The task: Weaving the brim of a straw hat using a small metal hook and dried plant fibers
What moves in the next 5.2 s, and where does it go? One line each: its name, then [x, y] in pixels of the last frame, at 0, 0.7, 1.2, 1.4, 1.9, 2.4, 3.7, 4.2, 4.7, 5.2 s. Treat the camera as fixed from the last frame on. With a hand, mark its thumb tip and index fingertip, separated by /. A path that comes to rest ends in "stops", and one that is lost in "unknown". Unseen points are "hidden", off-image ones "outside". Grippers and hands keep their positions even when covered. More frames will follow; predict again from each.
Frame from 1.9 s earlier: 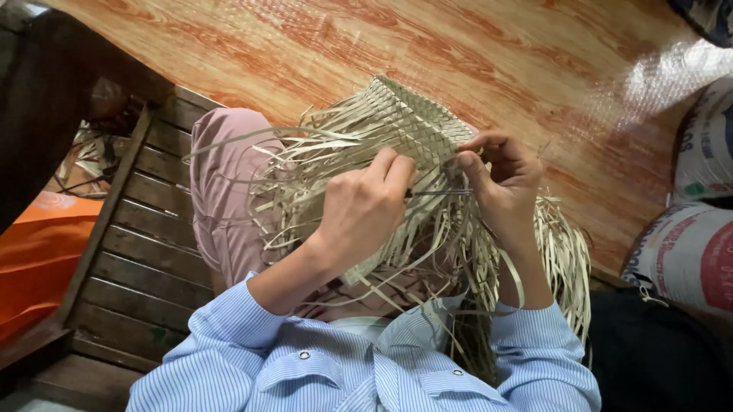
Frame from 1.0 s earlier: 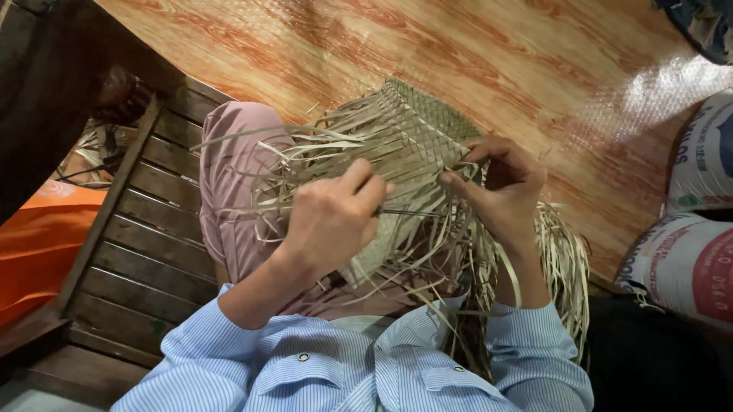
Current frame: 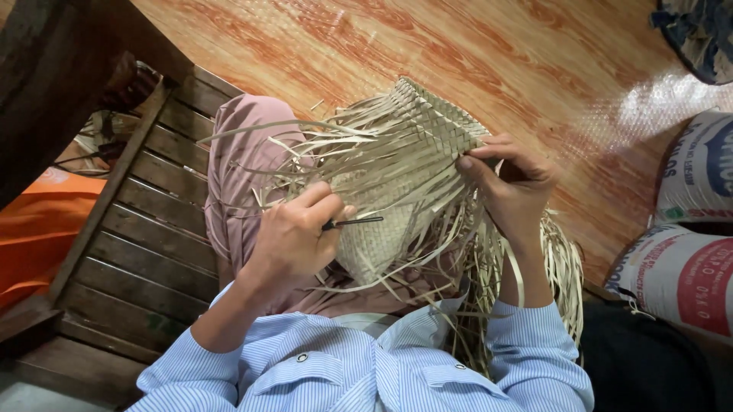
partly woven straw hat: [399, 177] [399, 180] [260, 226] [158, 231] [294, 241] [280, 277] [397, 259] [424, 194] stops
small metal hook with dark handle: [349, 222] [318, 190] [85, 261] [63, 327] [198, 344] hidden [406, 176] [416, 218] [412, 220] [397, 227]
left hand: [342, 222]/[333, 226] [328, 193]/[321, 182] [164, 236]/[142, 257] [173, 284]/[137, 315] [259, 327]/[214, 341] [262, 359]/[261, 366] [427, 170]/[432, 169] [385, 226]/[408, 211] [385, 233]/[416, 215] [392, 228]/[416, 215]
right hand: [451, 158]/[469, 152] [456, 149]/[491, 139] [457, 78]/[475, 64] [438, 98]/[455, 77] [429, 180]/[456, 160] outside [480, 228]/[475, 225] [477, 207]/[468, 207] [467, 207]/[457, 213] [463, 203]/[455, 209]

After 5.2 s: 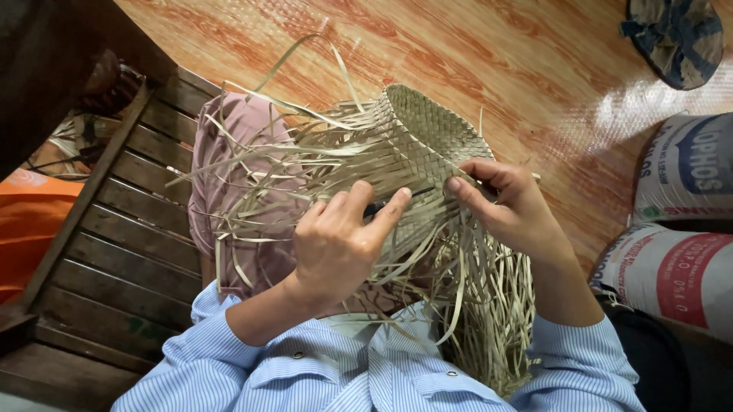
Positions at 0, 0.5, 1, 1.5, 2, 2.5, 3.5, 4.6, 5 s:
partly woven straw hat: [412, 177] [413, 176] [408, 191] [401, 189] [398, 195] [394, 194] [407, 193] [411, 202] [417, 203]
small metal hook with dark handle: [384, 205] [395, 194] [389, 197] [383, 202] stops
single dried straw strip: hidden hidden hidden hidden hidden hidden [453, 297] [442, 273] [520, 186]
left hand: [380, 209]/[403, 196] [387, 198]/[410, 190] [448, 202]/[452, 151] [449, 165]/[448, 153] [465, 177]/[470, 154] [464, 166]/[473, 144] [437, 145]/[457, 141] [458, 169]/[473, 151] [455, 172]/[470, 153]
right hand: [449, 185]/[442, 192] [451, 185]/[436, 190] [447, 190]/[449, 171] [451, 191]/[469, 211] [454, 194]/[474, 192] [464, 167]/[473, 171] [650, 253]/[656, 257] [475, 206]/[474, 189] [585, 203]/[579, 195]

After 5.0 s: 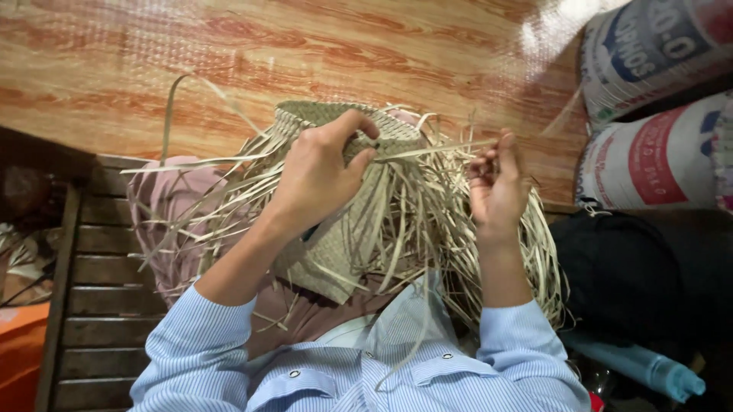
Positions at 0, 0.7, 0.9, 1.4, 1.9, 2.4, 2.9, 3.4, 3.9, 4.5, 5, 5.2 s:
partly woven straw hat: [349, 204] [350, 202] [348, 194] [325, 168] [321, 167] [317, 169] [310, 172] [306, 188] [305, 199] [303, 208] [303, 209] [317, 206]
small metal hook with dark handle: [312, 231] [317, 183] [318, 170] [322, 138] [309, 147] [306, 154] [298, 157] [252, 167] [315, 121] [303, 136] [312, 139] [310, 148]
single dried straw strip: [441, 149] [531, 114] [547, 150] hidden hidden hidden hidden hidden hidden hidden hidden hidden
left hand: [372, 161]/[378, 139] [371, 153]/[373, 140] [360, 170]/[356, 133] [309, 160]/[313, 153] [311, 182]/[311, 154] [309, 187]/[317, 154] [302, 193]/[306, 159] [296, 130]/[286, 112] [332, 136]/[327, 137] [322, 146]/[322, 147] [332, 152]/[329, 154] [344, 142]/[309, 99]
right hand: [510, 139]/[505, 133] [632, 71]/[664, 47] [568, 26]/[574, 44] [378, 134]/[379, 126] [362, 122]/[368, 120] [360, 130]/[363, 127] [354, 126]/[353, 120] [349, 128]/[343, 118] [349, 139]/[347, 137] [343, 142]/[339, 140] [354, 148]/[351, 148] [355, 147]/[347, 134]

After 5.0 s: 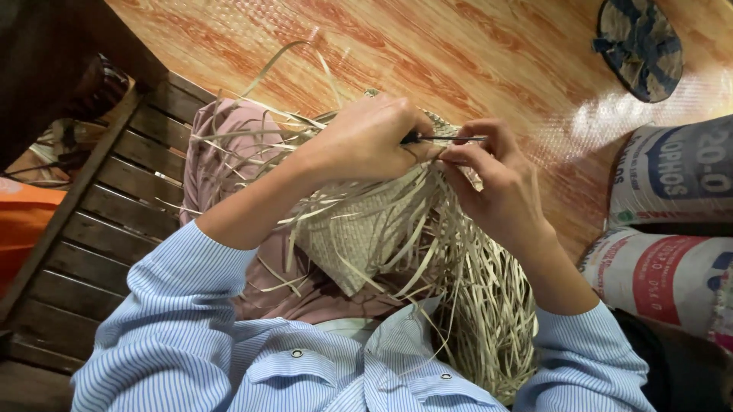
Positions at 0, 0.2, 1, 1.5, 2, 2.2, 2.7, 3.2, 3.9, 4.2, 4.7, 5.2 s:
partly woven straw hat: [378, 197] [391, 200] [407, 180] [407, 180] [410, 178] [412, 175] [411, 167] [414, 168] [418, 166] [417, 165] [406, 169] [403, 183]
small metal hook with dark handle: [438, 137] [440, 145] [412, 168] [398, 172] [404, 171] [407, 170] [429, 166] [429, 163] [437, 162] [436, 160] [411, 170] [391, 210]
left hand: [431, 156]/[422, 157] [456, 151]/[432, 101] [378, 191]/[403, 171] [377, 185]/[406, 168] [385, 181]/[417, 163] [388, 182]/[425, 160] [427, 189]/[428, 185] [422, 182]/[424, 161] [399, 176]/[431, 157] [394, 177]/[430, 156] [385, 188]/[416, 166] [412, 204]/[413, 195]
right hand: [448, 160]/[448, 159] [449, 160]/[448, 145] [446, 157]/[452, 143] [451, 155]/[467, 143] [467, 148]/[469, 143] [479, 159]/[470, 177] [429, 185]/[445, 181] [484, 161]/[488, 161] [476, 156]/[482, 156] [477, 154]/[482, 154] [458, 159]/[462, 163] [441, 193]/[448, 182]

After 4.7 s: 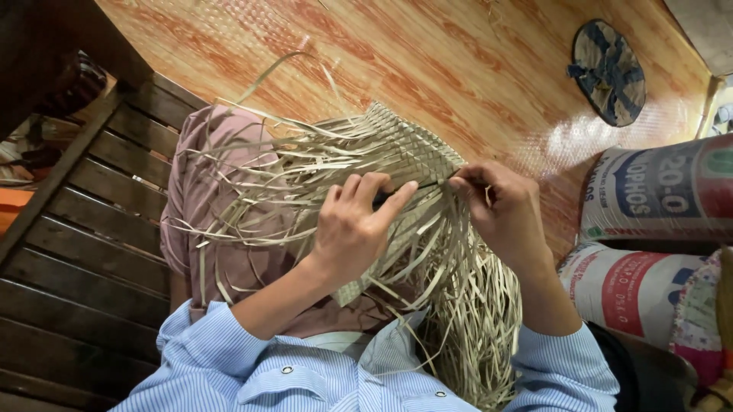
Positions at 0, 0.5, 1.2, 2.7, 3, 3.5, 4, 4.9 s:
partly woven straw hat: [401, 189] [399, 204] [388, 225] [399, 202] [397, 203] [401, 222] [394, 222] [408, 219]
small metal hook with dark handle: [407, 190] [387, 230] [452, 189] [317, 224] [262, 232] [441, 182] [456, 181] [474, 230]
left hand: [380, 207]/[411, 187] [407, 225]/[409, 216] [420, 201]/[424, 203] [322, 235]/[314, 236] [262, 248]/[254, 252] [439, 194]/[459, 169] [418, 182]/[454, 177] [459, 190]/[478, 178]
right hand: [452, 181]/[456, 185] [436, 215]/[443, 204] [448, 214]/[457, 208] [456, 197]/[460, 194] [457, 194]/[461, 189] [446, 211]/[473, 181] [465, 188]/[466, 189] [459, 190]/[483, 182]

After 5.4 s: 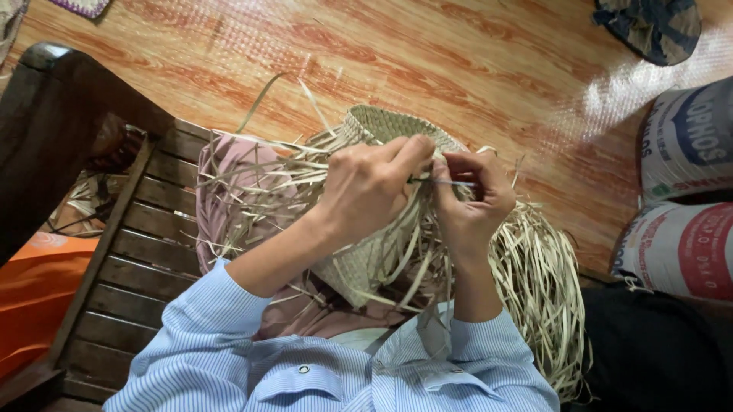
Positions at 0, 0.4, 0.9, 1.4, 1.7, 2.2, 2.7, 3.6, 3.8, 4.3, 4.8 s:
small metal hook with dark handle: [438, 180] [391, 205] [387, 175] [383, 183] [360, 194] [343, 201] [338, 208] [328, 211] [338, 181] [394, 184] [392, 189]
left hand: [407, 175]/[425, 153] [374, 215]/[373, 200] [401, 191]/[400, 190] [388, 198]/[380, 196] [355, 213]/[347, 209] [340, 217]/[330, 215] [340, 220]/[329, 220] [332, 224]/[328, 221] [341, 209]/[328, 177] [366, 206]/[383, 195] [374, 195]/[388, 195]
right hand: [436, 158]/[448, 154] [413, 186]/[413, 149] [400, 187]/[405, 142] [410, 184]/[426, 150] [407, 182]/[426, 155] [407, 184]/[419, 157] [411, 177]/[423, 155] [414, 168]/[418, 160] [419, 164]/[415, 159] [405, 188]/[409, 171] [409, 181]/[413, 169]

